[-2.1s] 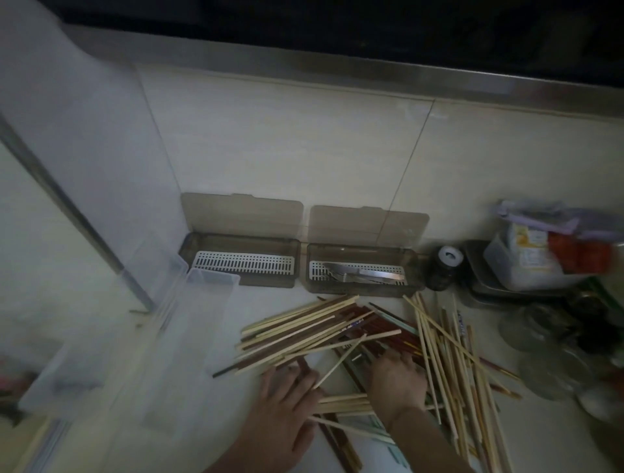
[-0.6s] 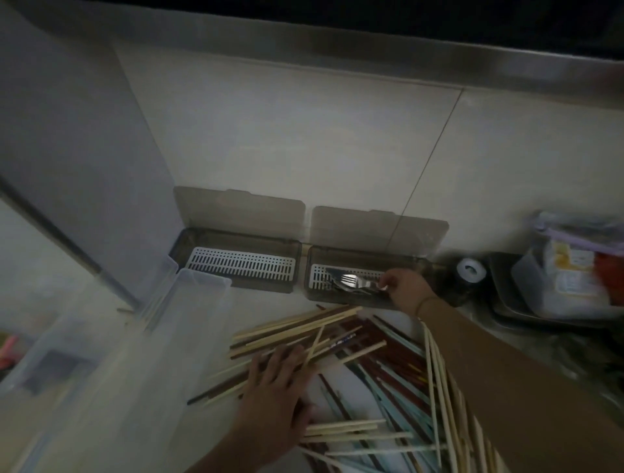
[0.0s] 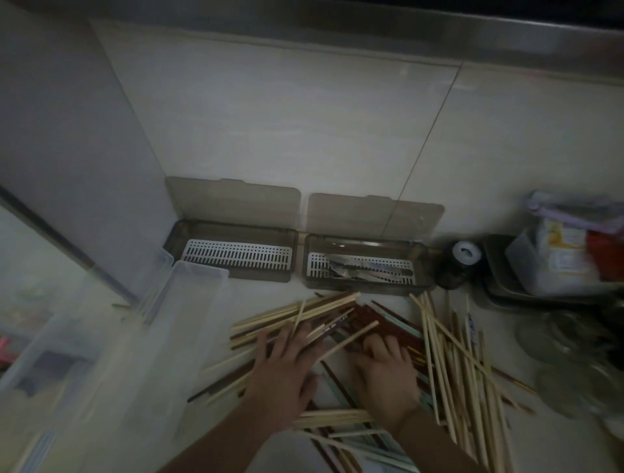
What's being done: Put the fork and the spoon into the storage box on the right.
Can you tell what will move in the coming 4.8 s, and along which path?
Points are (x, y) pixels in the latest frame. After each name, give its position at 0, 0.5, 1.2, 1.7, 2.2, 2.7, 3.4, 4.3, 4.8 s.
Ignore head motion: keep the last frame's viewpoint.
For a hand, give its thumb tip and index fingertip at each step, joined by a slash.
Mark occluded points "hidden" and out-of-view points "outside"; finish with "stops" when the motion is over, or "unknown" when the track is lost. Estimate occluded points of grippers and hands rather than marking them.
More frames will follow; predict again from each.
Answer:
silver table knife: hidden (329, 357) (326, 363) (325, 364) (303, 329) (362, 307) (360, 270) (360, 264) (360, 264)
pile of mixed chopsticks: (317, 346) (307, 345) (308, 345) (309, 347) (309, 347) (309, 347) (309, 347) (365, 372) (356, 374)
left hand: (316, 385)/(324, 348) (291, 372)/(306, 346) (305, 379)/(305, 368) (307, 353)/(312, 344) (259, 303)/(262, 304) (276, 279)/(283, 276) (328, 319)/(321, 289) (412, 431)/(403, 385) (344, 390)/(359, 357)
right hand: (352, 374)/(355, 365) (336, 371)/(340, 371) (340, 378)/(346, 369) (337, 377)/(340, 366) (356, 375)/(357, 364) (383, 312)/(378, 323) (405, 266)/(397, 270) (492, 413)/(481, 382) (463, 397)/(460, 370)

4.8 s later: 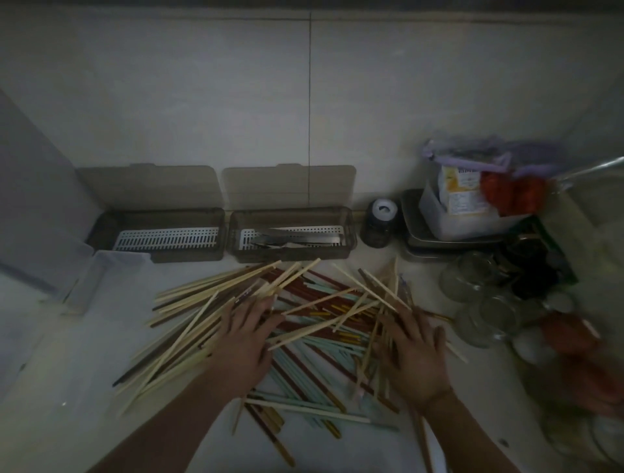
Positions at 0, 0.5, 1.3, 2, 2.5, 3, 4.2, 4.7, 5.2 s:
pink-handled fork: hidden hidden hidden (404, 299) (333, 254) (308, 240) (300, 244) stops
green-handled fork: hidden hidden hidden hidden hidden hidden hidden (416, 318) (348, 299)
pile of mixed chopsticks: (288, 336) (284, 334) (278, 332) (276, 335) (267, 325) (267, 325) (275, 332) (272, 327) (272, 327)
left hand: (268, 350)/(284, 319) (367, 371)/(380, 337) (365, 364)/(382, 328) (385, 333)/(385, 304) (332, 247)/(334, 249) (293, 260)/(291, 248) (374, 383)/(376, 364) (391, 362)/(392, 342) (347, 262)/(361, 266)
right hand: (379, 342)/(382, 319) (408, 338)/(400, 310) (412, 322)/(414, 314) (434, 258)/(436, 256) (349, 268)/(345, 288) (320, 236)/(323, 248) (395, 331)/(407, 319) (431, 286)/(430, 287) (368, 290)/(362, 287)

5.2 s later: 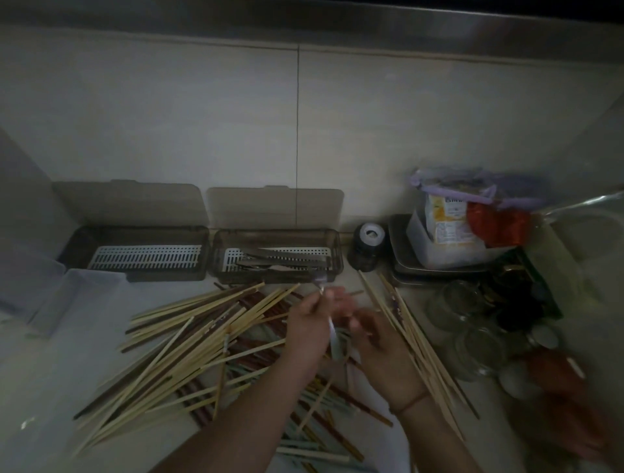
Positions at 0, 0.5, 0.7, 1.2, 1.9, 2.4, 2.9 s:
green-handled fork: (331, 327) (311, 258) (298, 262) (296, 262) (296, 262) (296, 262) hidden
fork with pale handle: hidden hidden hidden (382, 355) (379, 372) (399, 335) (300, 248)
left hand: (331, 290)/(345, 295) (285, 274)/(284, 272) (277, 298)/(264, 268) (301, 318)/(295, 281) (348, 379)/(345, 342) (346, 381)/(345, 348) (344, 373)/(345, 347)
right hand: (351, 321)/(345, 318) (334, 274)/(332, 268) (320, 265)/(320, 262) (376, 315)/(380, 326) (376, 388)/(386, 402) (422, 357)/(438, 383) (333, 246)/(328, 251)

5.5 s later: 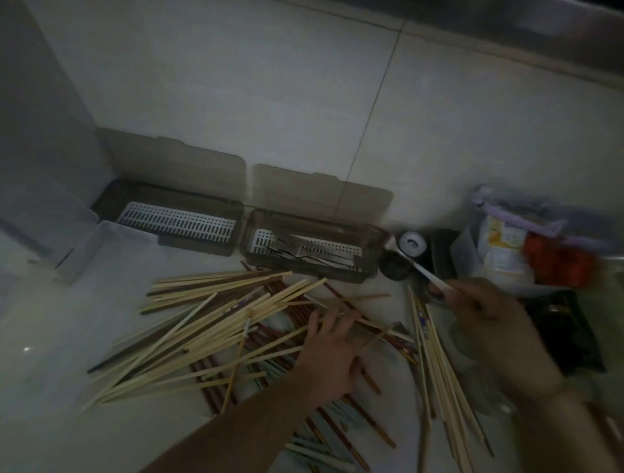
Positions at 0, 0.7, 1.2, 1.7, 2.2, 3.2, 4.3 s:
fork with pale handle: (421, 269) (329, 253) (324, 255) (324, 255) (324, 255) (324, 255) hidden
silver metal fork: hidden hidden (418, 371) (410, 369) (403, 403) (404, 414) (321, 247)
left hand: (358, 363)/(367, 340) (342, 366)/(342, 344) (381, 409)/(387, 392) (385, 407)/(393, 381) (382, 413)/(403, 371) (384, 385)/(384, 388) (250, 303)/(245, 269)
right hand: (445, 298)/(433, 297) (357, 262)/(353, 257) (415, 399)/(413, 385) (419, 395)/(419, 397) (393, 427)/(403, 416) (432, 441)/(429, 450) (352, 249)/(349, 248)

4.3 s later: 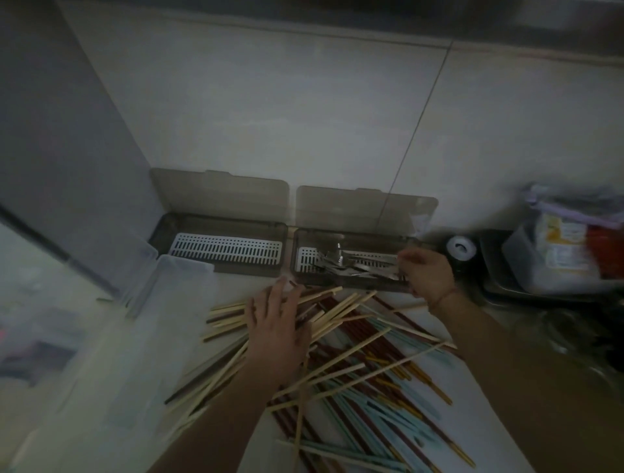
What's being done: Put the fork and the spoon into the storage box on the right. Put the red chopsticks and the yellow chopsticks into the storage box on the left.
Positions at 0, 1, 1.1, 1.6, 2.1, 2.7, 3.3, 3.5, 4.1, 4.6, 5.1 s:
red chopstick with yellow end: hidden hidden hidden (313, 457) (323, 460) (369, 321) (216, 249) (209, 262) (210, 253) stops
red chopstick with yellow end: hidden hidden hidden hidden hidden hidden hidden hidden hidden (323, 437) (355, 448)
pile of mixed chopsticks: (317, 356) (309, 355) (310, 355) (305, 356) stops
left hand: (308, 322)/(297, 289) (314, 424)/(315, 367) (308, 424)/(316, 370) (281, 388)/(295, 364) (284, 425)/(286, 416) (234, 287)/(236, 271) (218, 287)/(210, 265) (217, 299)/(208, 277) (231, 270)/(229, 264) (220, 287)/(211, 257) (219, 290)/(213, 261)
right hand: (401, 259)/(398, 259) (366, 402)/(361, 390) (354, 411)/(351, 405) (356, 444)/(357, 440) outside (411, 363)/(402, 364) (272, 256)/(256, 257) (243, 267)/(237, 267) (377, 385)/(385, 378) (318, 442)/(328, 439) (375, 471)/(378, 463)

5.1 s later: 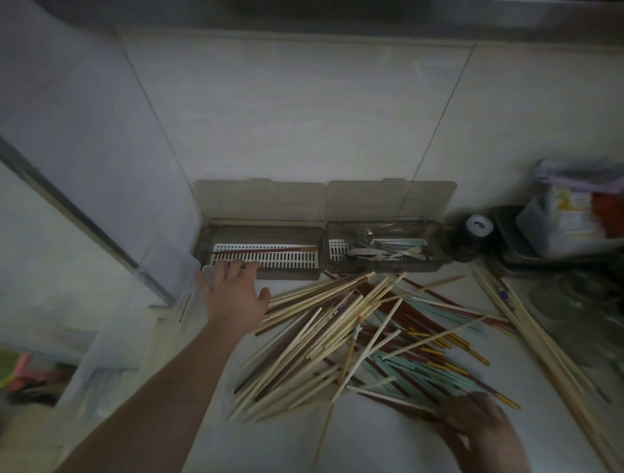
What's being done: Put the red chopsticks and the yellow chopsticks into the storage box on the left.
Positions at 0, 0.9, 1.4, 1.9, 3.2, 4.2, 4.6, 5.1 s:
red chopstick with yellow end: (414, 412) (284, 243) (268, 255) stops
red chopstick with yellow end: hidden hidden hidden hidden (444, 375) (263, 250) (266, 248) (269, 253)
pile of mixed chopsticks: (353, 339) (353, 339) (353, 339) (353, 339) (354, 334) (327, 342) (327, 342) (363, 334)
left hand: (266, 286)/(256, 260) (266, 283)/(256, 258) (265, 281)/(255, 256) (265, 284)/(255, 259) (373, 378)/(368, 369) (266, 280)/(254, 259) (266, 281)/(254, 257) (335, 331)/(341, 309)
right hand: (435, 429)/(437, 421) (334, 238)/(332, 240) (308, 260)/(302, 253) (392, 338)/(387, 340) (516, 367)/(502, 359) (308, 249)/(310, 246) (326, 252)/(324, 252) (454, 377)/(448, 371)

